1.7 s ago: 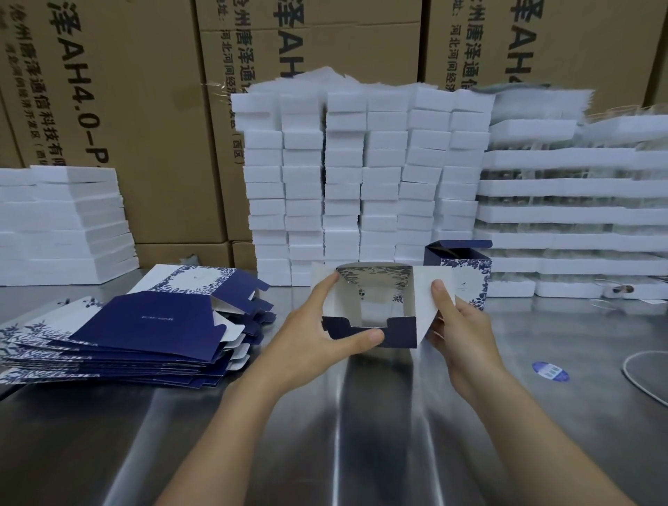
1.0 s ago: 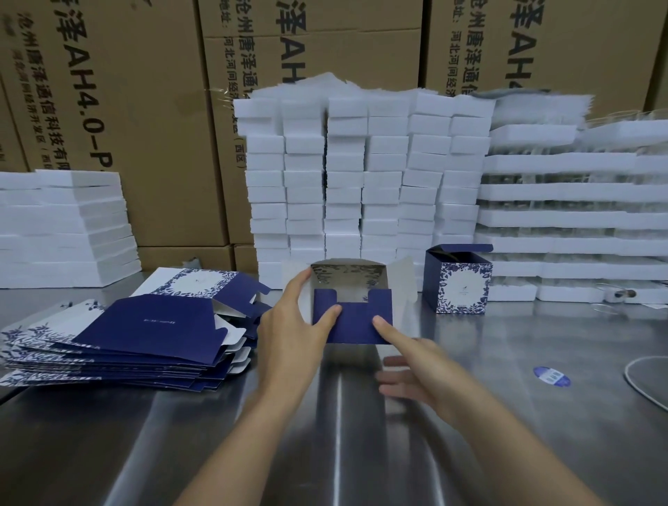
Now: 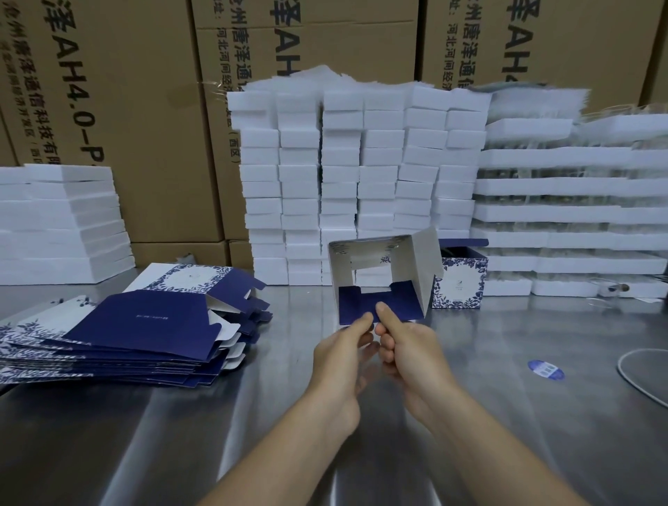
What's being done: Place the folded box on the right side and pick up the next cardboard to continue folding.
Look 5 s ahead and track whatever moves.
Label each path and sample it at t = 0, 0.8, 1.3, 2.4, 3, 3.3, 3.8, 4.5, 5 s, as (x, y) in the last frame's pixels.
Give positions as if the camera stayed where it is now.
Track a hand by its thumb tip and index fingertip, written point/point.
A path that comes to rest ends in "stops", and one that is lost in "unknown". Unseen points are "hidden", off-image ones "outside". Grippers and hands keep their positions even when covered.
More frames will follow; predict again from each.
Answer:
navy and white floral folding paper box: (380, 278) (374, 268) (380, 272) (368, 270) (369, 270) (369, 274) (397, 282) (388, 266) (396, 266)
left hand: (377, 319)/(382, 330) (366, 314)/(365, 334) (364, 313)/(358, 338) (359, 308)/(355, 335) (349, 307)/(342, 339) (340, 305)/(338, 335) (370, 300)/(339, 330) (371, 311)/(369, 329) (365, 316)/(361, 334)
right hand: (374, 306)/(375, 333) (383, 318)/(386, 333) (399, 316)/(401, 329) (373, 317)/(370, 332) (416, 281)/(404, 309) (403, 286)/(411, 315) (402, 311)/(398, 321) (366, 318)/(375, 341) (381, 312)/(390, 333)

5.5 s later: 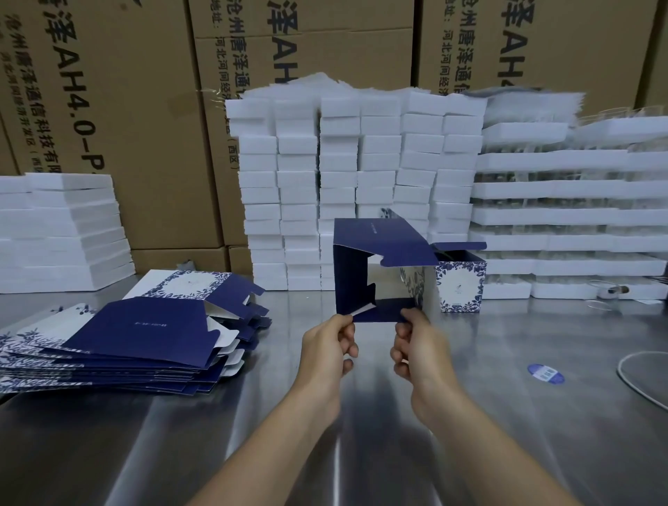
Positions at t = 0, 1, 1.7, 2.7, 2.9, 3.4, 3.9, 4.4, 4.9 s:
navy and white floral folding paper box: (382, 267) (378, 280) (361, 306) (374, 275) (377, 266) (392, 267) (393, 253) (388, 258) (369, 255)
left hand: (351, 323)/(352, 339) (324, 305)/(340, 297) (359, 310)/(326, 281) (318, 274)/(332, 293) (319, 277)/(340, 294) (360, 298)/(352, 308) (355, 305)/(364, 331) (353, 309)/(353, 333) (344, 304)/(352, 328)
right hand: (398, 317)/(402, 336) (400, 307)/(413, 280) (402, 332)/(386, 306) (387, 302)/(408, 278) (390, 293)/(433, 288) (394, 302)/(380, 330) (371, 310)/(371, 332) (364, 313)/(369, 335) (376, 309)/(375, 329)

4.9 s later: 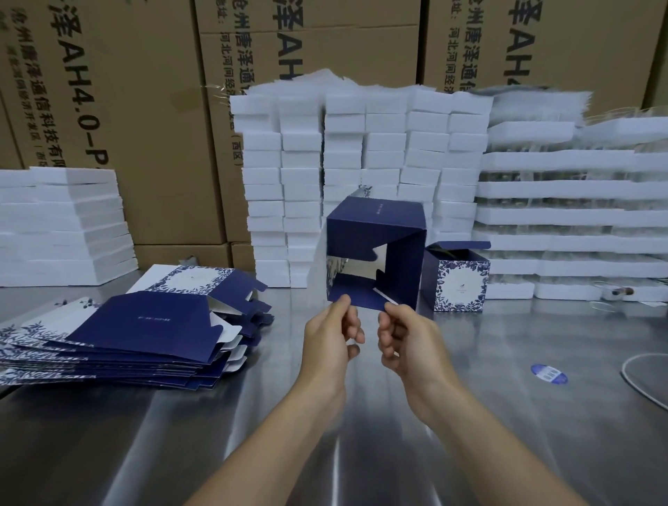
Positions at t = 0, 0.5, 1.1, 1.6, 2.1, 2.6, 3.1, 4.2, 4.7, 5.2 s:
navy and white floral folding paper box: (374, 252) (377, 272) (370, 257) (413, 271) (379, 301) (377, 293) (366, 291) (382, 291) (375, 280) (361, 283)
left hand: (348, 301)/(355, 325) (352, 312)/(354, 337) (341, 303)/(347, 325) (361, 338)/(366, 323) (354, 314)/(342, 268) (363, 341)/(361, 280) (352, 301)/(346, 274) (360, 324)/(348, 296) (349, 324)/(344, 294) (346, 298)/(330, 277)
right hand: (380, 306)/(379, 327) (369, 317)/(368, 340) (387, 311)/(386, 324) (439, 290)/(428, 285) (414, 291)/(418, 275) (404, 310)/(398, 272) (378, 319)/(393, 276) (394, 321)/(407, 283) (401, 324)/(405, 276) (382, 322)/(391, 283)

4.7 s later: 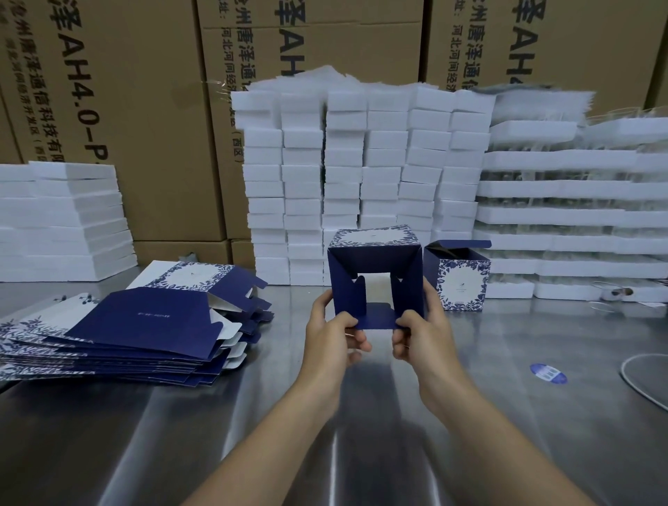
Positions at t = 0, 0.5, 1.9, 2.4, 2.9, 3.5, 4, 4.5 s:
navy and white floral folding paper box: (376, 279) (362, 281) (371, 298) (377, 295) (348, 289) (366, 310) (373, 300) (405, 332)
left hand: (349, 322)/(345, 292) (347, 296)/(331, 275) (360, 300)/(332, 283) (313, 269)/(345, 281) (316, 258)/(318, 254) (301, 276)/(310, 286) (322, 278)/(327, 296) (357, 306)/(355, 317)
right hand: (402, 323)/(406, 274) (383, 320)/(392, 282) (381, 308)/(389, 305) (427, 277)/(393, 290) (400, 331)/(388, 299) (434, 286)/(413, 309) (362, 312)/(361, 315) (392, 334)/(391, 347)

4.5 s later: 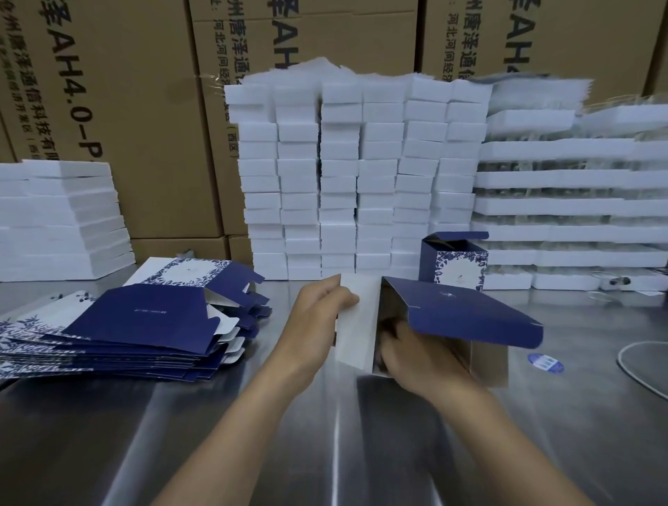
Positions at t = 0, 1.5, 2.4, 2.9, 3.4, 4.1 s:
navy and white floral folding paper box: (402, 323) (329, 258) (363, 254) stops
left hand: (352, 298)/(351, 309) (312, 285)/(308, 276) (355, 288)/(357, 311) (357, 297)/(356, 317) (340, 296)/(338, 322) (343, 290)/(343, 312)
right hand: (389, 326)/(388, 339) (354, 302)/(357, 301) (371, 302)/(362, 319) (375, 298)/(365, 316) (380, 305)/(371, 315) (382, 303)/(372, 312)

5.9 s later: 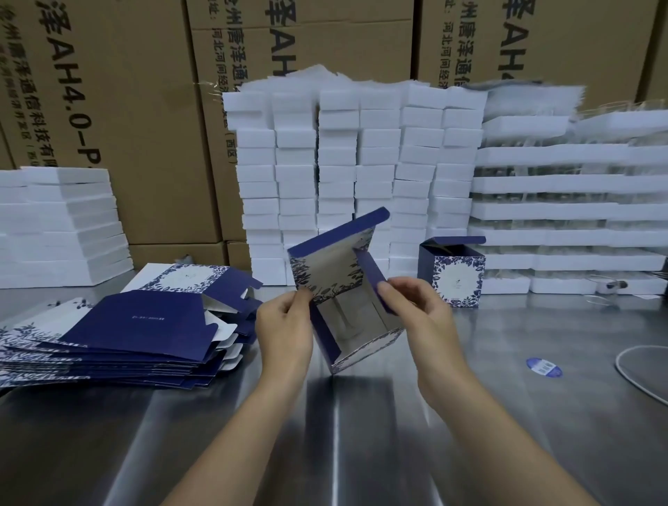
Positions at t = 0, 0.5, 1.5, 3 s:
navy and white floral folding paper box: (347, 303) (369, 321) (379, 286) (376, 280)
left hand: (305, 294)/(297, 323) (338, 286)/(331, 305) (345, 321)/(358, 332) (345, 317)/(350, 331)
right hand: (378, 286)/(384, 284) (389, 334)/(398, 347) (371, 315)/(371, 337) (393, 322)/(395, 337)

